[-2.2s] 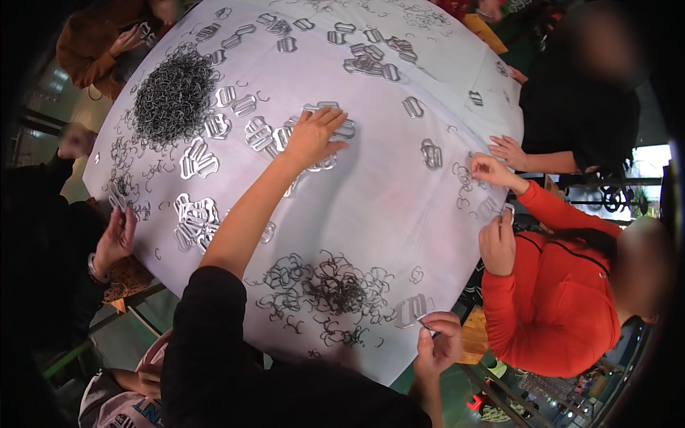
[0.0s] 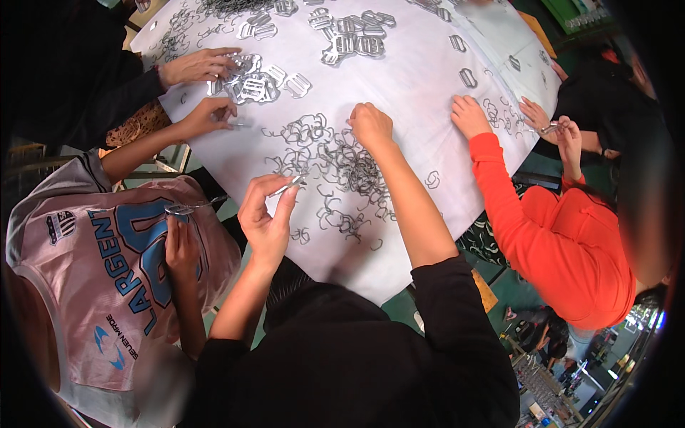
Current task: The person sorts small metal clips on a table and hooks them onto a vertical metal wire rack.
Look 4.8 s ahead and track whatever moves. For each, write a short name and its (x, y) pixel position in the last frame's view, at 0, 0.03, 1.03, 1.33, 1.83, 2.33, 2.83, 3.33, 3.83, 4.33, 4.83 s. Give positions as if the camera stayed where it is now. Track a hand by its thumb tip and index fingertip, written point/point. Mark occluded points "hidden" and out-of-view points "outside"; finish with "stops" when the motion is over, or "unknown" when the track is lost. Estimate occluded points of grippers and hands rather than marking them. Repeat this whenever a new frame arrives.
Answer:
chain of metal buckles and hooks: (287, 186) (286, 187) (403, 193) (414, 188) (395, 179) (376, 163) (296, 163) (300, 233) (303, 273) (294, 266) (267, 241)
small metal buckle: hidden hidden hidden hidden hidden hidden (327, 58) (451, 158) (456, 168) stops
silver slotted buckle: hidden hidden (345, 52) (332, 42) (377, 82) (373, 155) hidden hidden hidden hidden hidden
left hand: (294, 189)/(288, 182) (293, 190)/(287, 182) (352, 137)/(347, 114) (344, 48)/(330, 37) (375, 89)/(370, 84) (372, 160)/(374, 146) (299, 186)/(295, 168) (294, 244)/(290, 235) (301, 282)/(299, 277) (293, 271)/(290, 267) (268, 247)/(262, 240)
right hand: (351, 118)/(357, 116) (350, 118)/(356, 116) (418, 200)/(439, 202) (427, 204)/(448, 205) (408, 188)/(423, 189) (376, 173)/(389, 169) (337, 66)/(328, 58) (452, 157)/(461, 148) (378, 168)/(372, 158) (341, 156)/(336, 151) (342, 142)/(343, 141)

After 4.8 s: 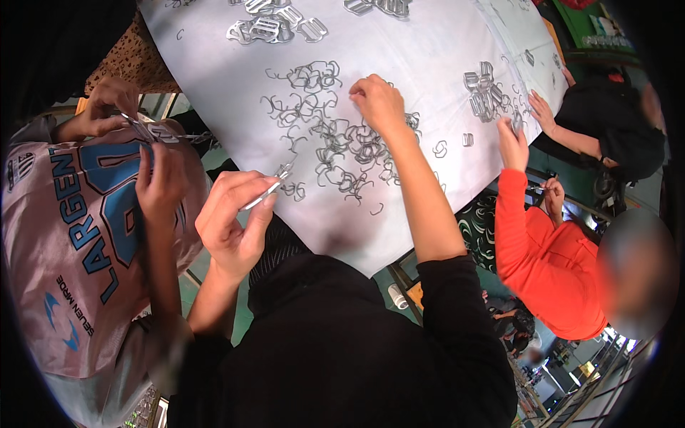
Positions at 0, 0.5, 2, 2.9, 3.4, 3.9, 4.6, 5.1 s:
chain of metal buckles and hooks: (273, 184) (284, 194) (338, 191) (500, 166) (496, 229) (460, 302) (416, 360) (359, 366)
pile of silver buckles: (380, 6) (380, 6) (380, 6) outside (349, 54) hidden hidden (375, 64)
silver slotted buckle: hidden hidden hidden hidden (396, 45) (394, 30) (417, 283) (370, 357)
curved wire hook: hidden (342, 117) (385, 202) hidden hidden hidden hidden hidden
left hand: (271, 193)/(268, 182) (274, 205)/(272, 195) (339, 195)/(333, 187) (423, 3)/outside (396, 57)/(399, 34) (400, 37)/(400, 27) (425, 290)/(434, 267) (367, 360)/(369, 352)
right hand: (354, 96)/(355, 95) (348, 116)/(349, 111) (395, 212)/(408, 192) (526, 209)/(531, 228) (513, 268)/(519, 284) (449, 311)/(458, 320) (417, 359)/(422, 361) (366, 365)/(374, 368)

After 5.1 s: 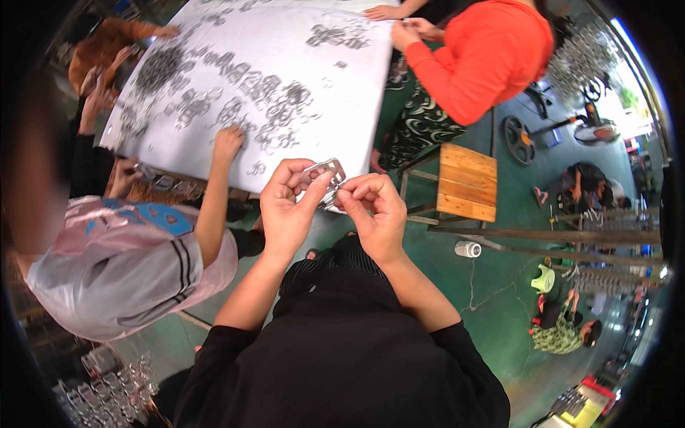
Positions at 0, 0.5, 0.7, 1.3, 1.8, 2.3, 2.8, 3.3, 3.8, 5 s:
chain of metal buckles and hooks: (333, 197) (257, 197) (254, 206) (279, 231) (275, 248) (279, 239) (288, 207) (284, 222) (274, 240) (271, 221)
silver slotted buckle: hidden hidden hidden hidden hidden hidden (248, 91) (229, 153) (255, 236) hidden
curved wire hook: hidden hidden hidden (297, 118) (278, 238) hidden hidden hidden hidden hidden
left hand: (325, 178)/(316, 168) (255, 206)/(242, 202) (248, 222)/(237, 219) (276, 250)/(269, 249) (277, 251)/(270, 251) (248, 237)/(247, 228) (268, 93)/(251, 94) (237, 154)/(231, 148) (264, 236)/(254, 228) (272, 238)/(266, 232)
right hand: (343, 195)/(355, 195) (307, 159)/(309, 155) (312, 122)/(310, 119) (299, 121)/(300, 120) (286, 239)/(284, 224) (295, 244)/(295, 232) (300, 232)/(295, 222) (292, 233)/(290, 226) (280, 234)/(280, 220) (291, 129)/(289, 118)

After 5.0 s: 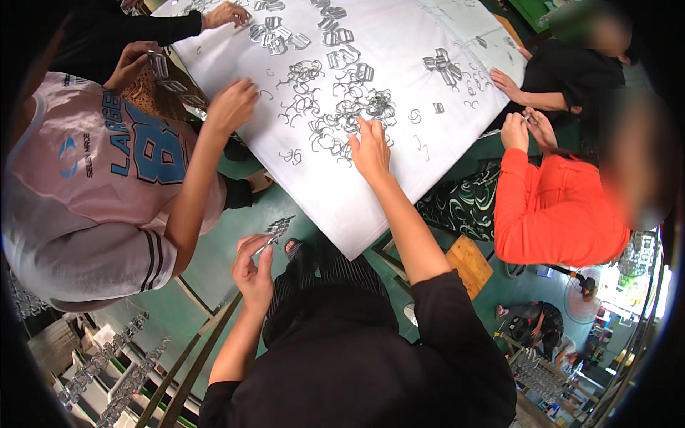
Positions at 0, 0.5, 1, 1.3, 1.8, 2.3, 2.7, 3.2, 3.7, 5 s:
chain of metal buckles and hooks: (276, 231) (283, 218) (276, 212) (272, 219) (280, 231) (310, 214) (309, 219) (292, 229) (275, 224) (283, 214)
silver slotted buckle: (364, 73) (364, 73) (364, 73) (364, 73) (364, 73) (362, 72) (361, 70) (269, 209) (265, 227) hidden
curved wire hook: hidden hidden (357, 116) (291, 208) hidden hidden hidden hidden hidden hidden
left hand: (268, 248)/(266, 240) (274, 239)/(273, 231) (273, 232)/(271, 224) (270, 226)/(266, 218) (274, 241)/(273, 231) (365, 79)/(361, 63) (365, 76)/(360, 62) (270, 211)/(269, 201) (272, 229)/(272, 220) (275, 229)/(273, 220)
right hand: (350, 137)/(356, 124) (355, 109)/(356, 109) (356, 116)/(361, 116) (304, 207)/(311, 198) (292, 234)/(302, 231) (310, 237)/(316, 234) (306, 245)/(311, 239) (292, 236)/(300, 232) (290, 224)/(295, 218) (351, 128)/(351, 131)

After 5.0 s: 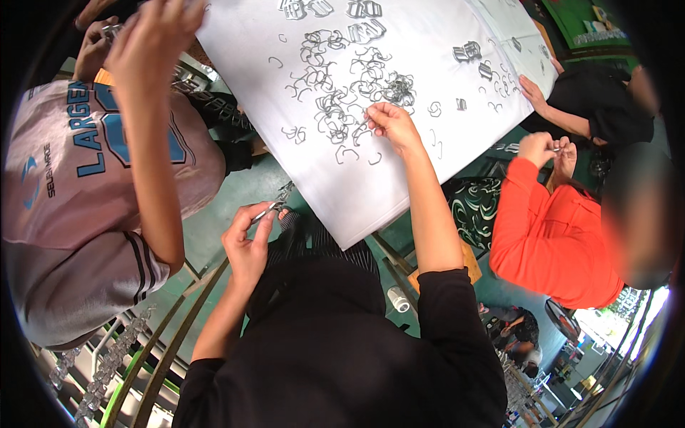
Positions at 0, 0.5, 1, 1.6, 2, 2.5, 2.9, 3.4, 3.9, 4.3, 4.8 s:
chain of metal buckles and hooks: (277, 201) (276, 211) (276, 210) (284, 215) (304, 207) (308, 209) (288, 215) (263, 229) (267, 213) (262, 203) (261, 199)
silver slotted buckle: hidden hidden hidden hidden (354, 34) (313, 37) (264, 187) (251, 219) hidden hidden hidden
curved wire hook: hidden (368, 97) (337, 149) (291, 211) hidden hidden hidden hidden hidden hidden hidden
left hand: (268, 217)/(266, 208) (268, 222)/(266, 215) (268, 222)/(268, 214) (276, 224)/(265, 209) (359, 46)/(348, 28) (319, 43)/(316, 37) (267, 188)/(265, 178) (255, 221)/(256, 211) (248, 222)/(247, 215) (242, 219)/(242, 210) (247, 214)/(245, 204)
right hand: (364, 111)/(362, 115) (374, 100)/(375, 97) (346, 136)/(344, 132) (296, 217)/(303, 206) (308, 230)/(314, 225) (293, 238)/(296, 234) (281, 226)/(291, 221) (270, 232)/(279, 229) (306, 184)/(315, 170) (398, 106)/(407, 95) (397, 80)/(400, 70)

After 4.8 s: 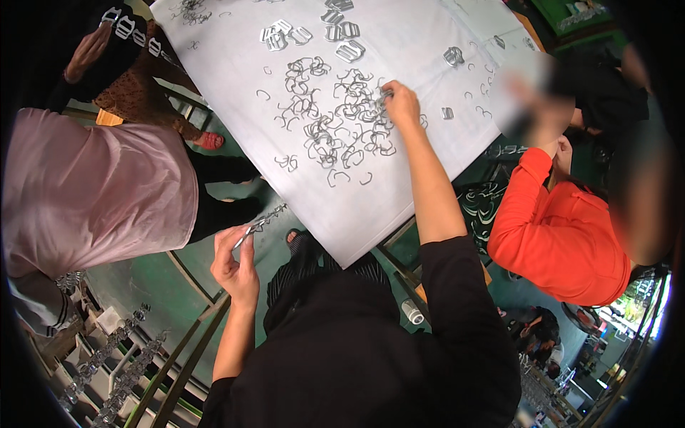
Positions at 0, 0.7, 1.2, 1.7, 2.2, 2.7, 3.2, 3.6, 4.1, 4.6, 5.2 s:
chain of metal buckles and hooks: (260, 224) (264, 221) (266, 217) (265, 218) (264, 224) (265, 228) (270, 236) (288, 242) (311, 233) (297, 235) (262, 258)
silver slotted buckle: hidden hidden hidden hidden hidden hidden hidden hidden (351, 50) (298, 80) (247, 230)
curved wire hook: hidden hidden hidden hidden hidden (371, 118) (277, 234) hidden hidden hidden hidden
left hand: (248, 238)/(245, 229) (255, 235)/(252, 228) (254, 236)/(251, 229) (252, 239)/(249, 230) (253, 242)/(251, 234) (258, 241)/(255, 231) (268, 241)/(261, 232) (256, 210)/(256, 197) (358, 58)/(351, 41) (301, 78)/(292, 68) (246, 235)/(241, 223)
right hand: (387, 99)/(388, 89) (382, 99)/(369, 91) (374, 98)/(364, 95) (361, 99)/(360, 95) (366, 99)/(366, 97) (369, 120)/(376, 109) (282, 238)/(293, 216) (297, 251)/(310, 242) (307, 257)/(312, 251) (288, 256)/(293, 250) (270, 253)/(277, 247)

